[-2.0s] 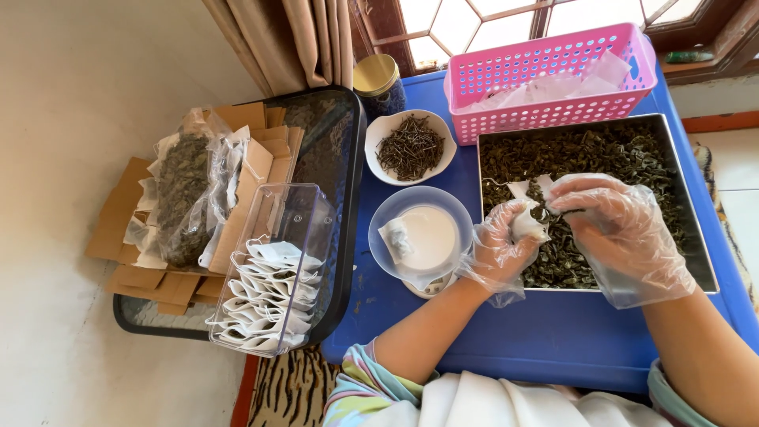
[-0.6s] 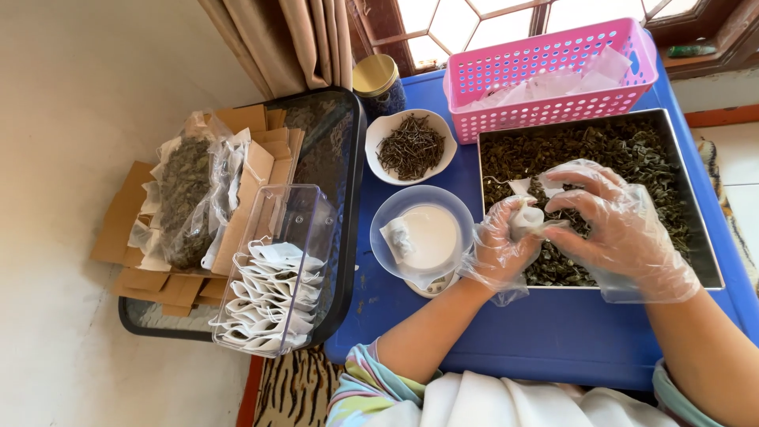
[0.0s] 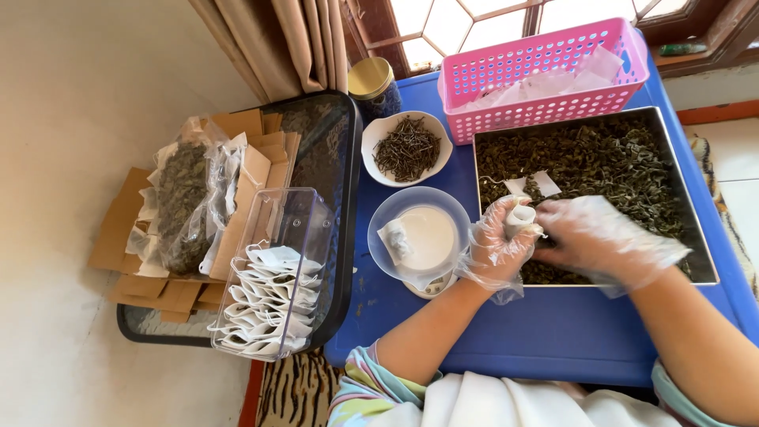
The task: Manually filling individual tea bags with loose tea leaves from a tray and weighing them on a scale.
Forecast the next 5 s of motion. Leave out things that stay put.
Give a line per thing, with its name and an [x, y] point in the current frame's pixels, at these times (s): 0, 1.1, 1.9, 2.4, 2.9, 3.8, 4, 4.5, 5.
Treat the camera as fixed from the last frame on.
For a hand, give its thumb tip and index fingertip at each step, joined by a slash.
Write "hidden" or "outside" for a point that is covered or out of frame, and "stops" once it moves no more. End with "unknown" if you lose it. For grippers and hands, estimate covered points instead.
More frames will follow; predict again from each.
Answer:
white tea bag: [519, 218] [524, 221] [525, 220] [526, 221] [526, 220] [537, 215] [537, 219] [518, 211] [533, 216]
left hand: [534, 225]/[525, 201] [537, 229]/[531, 207] [541, 228]/[531, 203] [543, 229]/[529, 202] [542, 228]/[527, 202] [543, 230]/[536, 217] [543, 229]/[537, 223] [522, 225]/[520, 205] [534, 228]/[527, 207]
right hand: [532, 248]/[533, 221] [558, 216]/[548, 210] [560, 214]/[548, 207] [563, 219]/[542, 205] [552, 226]/[538, 210] [549, 225]/[552, 213] [555, 221]/[559, 216] [528, 259]/[532, 236] [592, 197]/[598, 180]

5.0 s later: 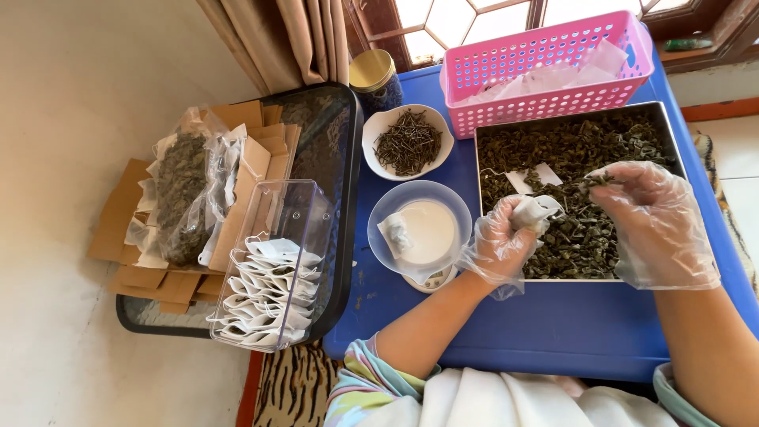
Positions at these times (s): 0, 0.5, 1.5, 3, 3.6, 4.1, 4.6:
left hand: [535, 224]/[529, 203] [537, 227]/[538, 207] [533, 229]/[536, 208] [538, 229]/[538, 209] [524, 213]/[526, 209] [540, 213]/[527, 212] [541, 223]/[545, 210]
right hand: [594, 193]/[600, 175] [580, 205]/[581, 192] [573, 213]/[571, 194] [547, 222]/[540, 209] [539, 221]/[543, 215] [531, 239]/[540, 238] [542, 232]/[551, 230]

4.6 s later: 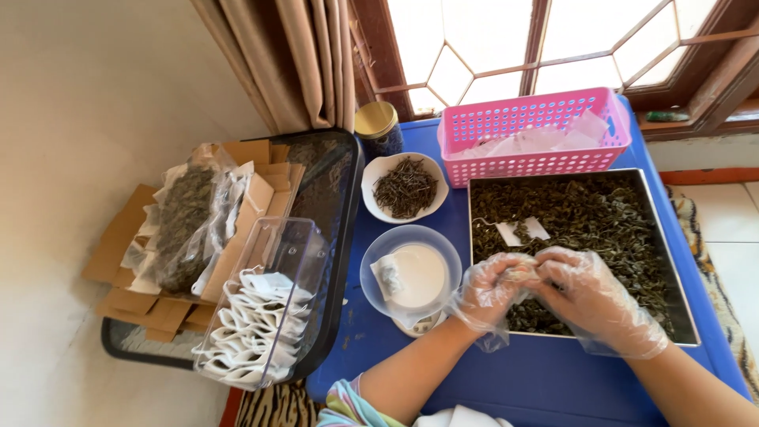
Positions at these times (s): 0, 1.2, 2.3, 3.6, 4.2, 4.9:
white tea bag: [521, 273] [421, 254] stops
white tea bag: [522, 231] hidden [508, 237] [541, 227] [508, 253] [509, 247]
left hand: [527, 275]/[531, 262] [561, 341]/[553, 330] [559, 337]/[558, 329] [520, 269]/[521, 278] [517, 265]/[511, 270] [511, 262]/[510, 266]
right hand: [527, 283]/[536, 282] [491, 261]/[487, 239] [509, 233]/[510, 208] [561, 228]/[565, 239] [520, 263]/[519, 280] [518, 267]/[519, 278]

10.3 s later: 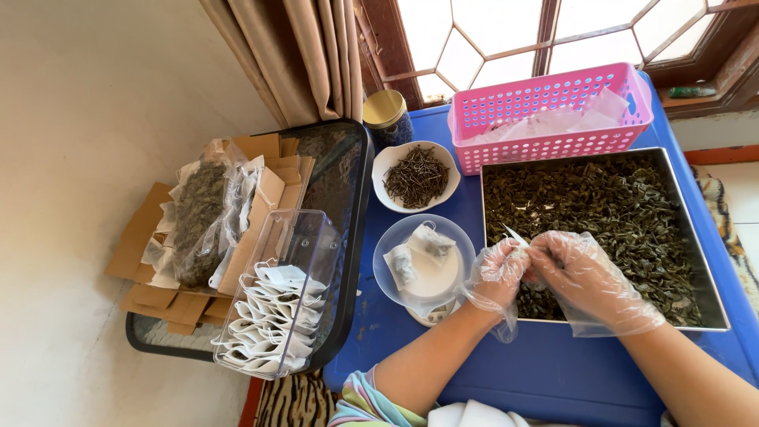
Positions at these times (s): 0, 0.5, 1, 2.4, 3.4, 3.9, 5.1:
white tea bag: [518, 238] [516, 238] [521, 240] [519, 240] [526, 242] [534, 235] [534, 234]
right hand: [531, 252]/[531, 270] [537, 254]/[532, 258] [547, 248]/[546, 249] [546, 249]/[530, 252] [544, 257]/[547, 255] [549, 255]/[551, 261] [558, 259]/[561, 263]

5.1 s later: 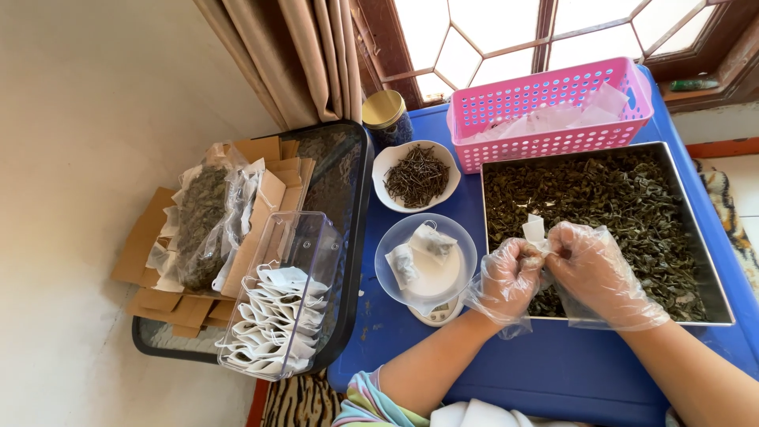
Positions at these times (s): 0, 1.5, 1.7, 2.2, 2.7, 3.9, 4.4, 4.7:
white tea bag: [535, 232] [531, 238] [534, 237] [534, 240] [553, 234] hidden hidden hidden
left hand: [536, 256]/[537, 258] [544, 259]/[542, 259] [545, 262]/[542, 259] [547, 264]/[545, 266] [546, 268]/[545, 264] [543, 284]/[544, 278] [543, 287]/[541, 268] [554, 293]/[554, 278]
right hand: [559, 256]/[562, 261] [557, 264]/[566, 265] [560, 263]/[566, 265] [558, 261]/[568, 267] [556, 239]/[565, 249] [535, 279]/[524, 250] [542, 284]/[518, 261] [540, 290]/[517, 267]

